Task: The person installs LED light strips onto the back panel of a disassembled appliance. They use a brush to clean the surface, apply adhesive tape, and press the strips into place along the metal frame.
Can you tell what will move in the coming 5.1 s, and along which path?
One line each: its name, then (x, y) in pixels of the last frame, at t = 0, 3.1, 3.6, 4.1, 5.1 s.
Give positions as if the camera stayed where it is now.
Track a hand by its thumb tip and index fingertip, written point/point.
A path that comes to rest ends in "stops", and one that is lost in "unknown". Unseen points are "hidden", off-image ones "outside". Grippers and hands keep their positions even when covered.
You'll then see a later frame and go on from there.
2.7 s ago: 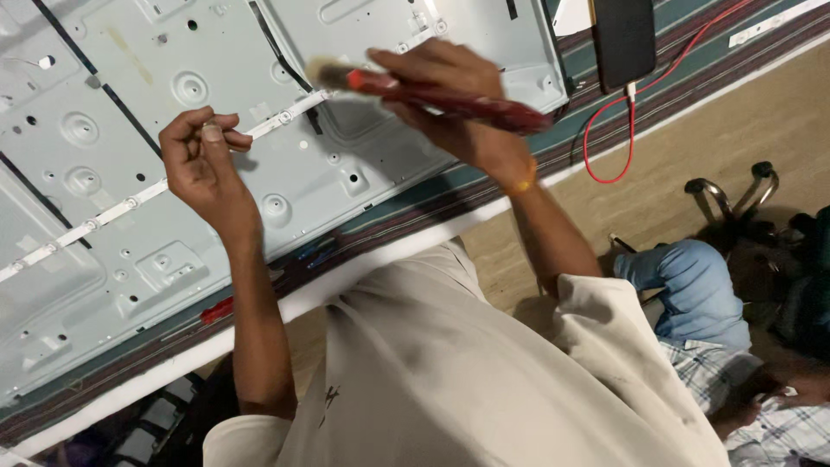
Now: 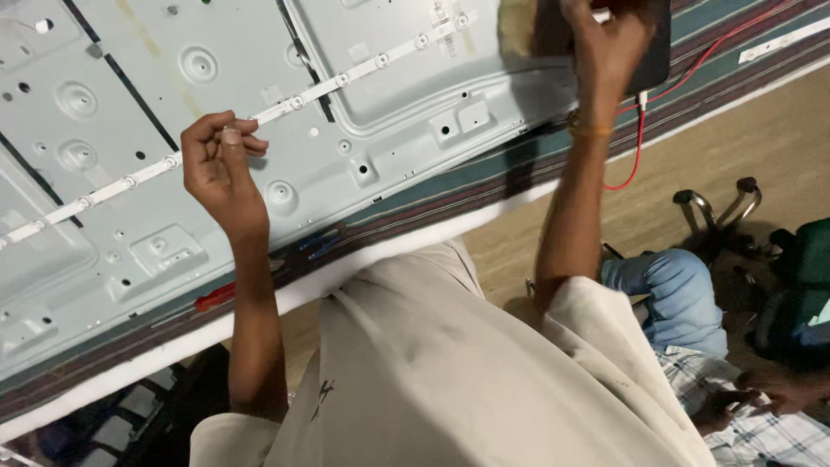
red-handled paintbrush: (571, 23) (517, 15) (537, 108) (467, 119) (344, 136)
small clear LED lens: (231, 131) (256, 164) (236, 174) (241, 184) (243, 177)
left hand: (228, 128)/(227, 116) (257, 164)/(254, 151) (235, 172)/(233, 159) (239, 183)/(237, 168) (242, 176)/(239, 163)
right hand: (584, 31)/(606, 6) (502, 65)/(491, 54) (488, 125)/(464, 108) unknown

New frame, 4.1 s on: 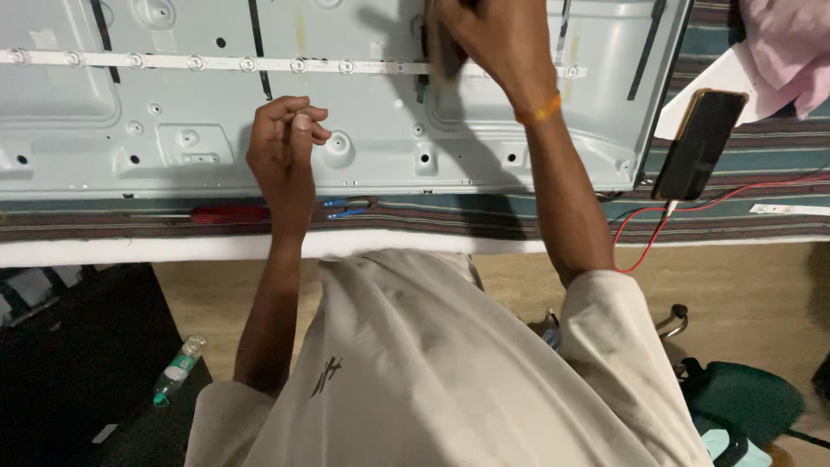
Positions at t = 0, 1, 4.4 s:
red-handled paintbrush: (543, 157) (424, 120) hidden
small clear LED lens: (302, 118) (310, 112) (202, 224)
left hand: (301, 116)/(306, 100) (309, 110)/(311, 97) (199, 225)/(197, 209)

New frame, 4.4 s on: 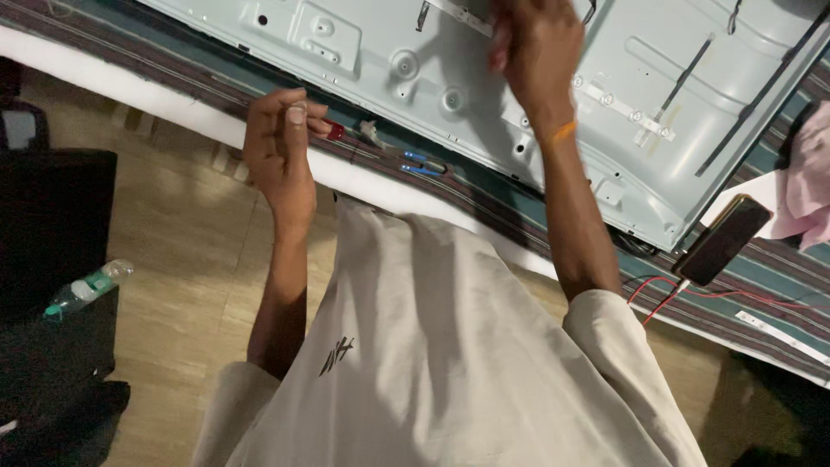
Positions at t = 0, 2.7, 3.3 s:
small clear LED lens: (297, 112) outside outside
left hand: (296, 110)/(299, 95) outside outside

